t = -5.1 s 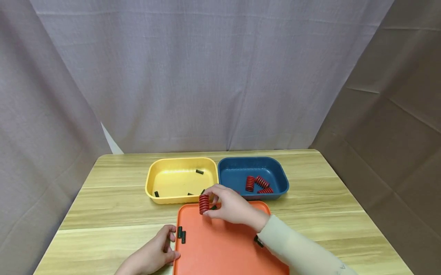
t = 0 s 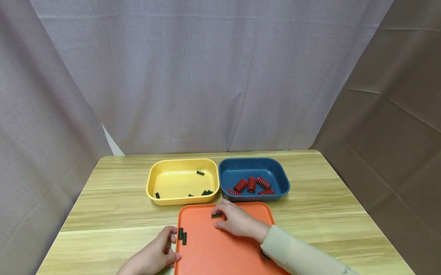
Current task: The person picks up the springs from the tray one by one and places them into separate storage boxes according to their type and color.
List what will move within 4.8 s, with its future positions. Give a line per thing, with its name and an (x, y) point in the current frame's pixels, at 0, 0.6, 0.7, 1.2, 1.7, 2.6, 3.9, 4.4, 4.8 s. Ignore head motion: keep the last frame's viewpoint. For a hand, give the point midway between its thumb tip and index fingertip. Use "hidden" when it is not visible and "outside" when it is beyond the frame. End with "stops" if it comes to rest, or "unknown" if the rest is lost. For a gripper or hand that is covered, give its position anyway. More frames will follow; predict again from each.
small black spring: (216, 216) (218, 222) (217, 223) (211, 212) (205, 193) (192, 178) (191, 192) stops
right hand: (221, 220) (224, 223) (224, 223) (219, 213) (213, 194) (199, 178) (195, 191) (200, 222) (198, 235)

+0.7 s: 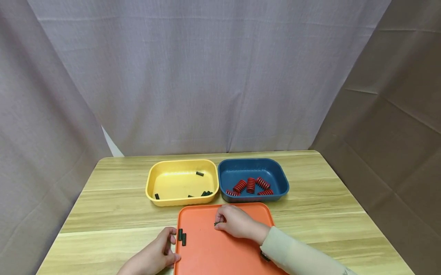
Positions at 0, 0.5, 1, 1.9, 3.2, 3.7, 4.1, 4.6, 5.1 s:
small black spring: (216, 224) (211, 212) (204, 194) (191, 179) (190, 193) stops
right hand: (223, 224) (218, 213) (212, 195) (199, 179) (195, 191) (199, 222) (197, 236) (193, 238) (193, 238)

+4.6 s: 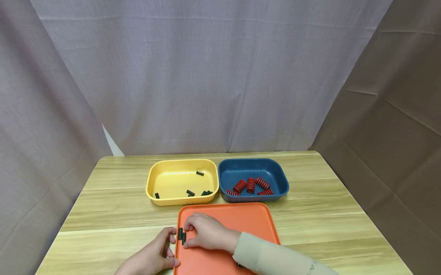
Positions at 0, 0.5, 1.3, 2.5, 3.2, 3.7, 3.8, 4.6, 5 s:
small black spring: (184, 238) (185, 237) (190, 228) (197, 189) (202, 177) (203, 176) (203, 176) (201, 178) (202, 191)
right hand: (193, 238) (192, 237) (198, 230) (205, 189) (209, 177) (209, 176) (209, 176) (208, 178) (207, 179)

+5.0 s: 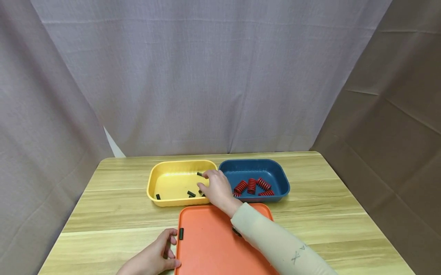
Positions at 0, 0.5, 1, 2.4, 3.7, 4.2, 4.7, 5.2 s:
small black spring: (181, 234) (181, 234) (181, 234) (181, 234) (192, 216) (195, 195) (195, 184) (195, 180)
right hand: (208, 179) (199, 194) (197, 220) (190, 235) (199, 217) (202, 197) (203, 185) (202, 181)

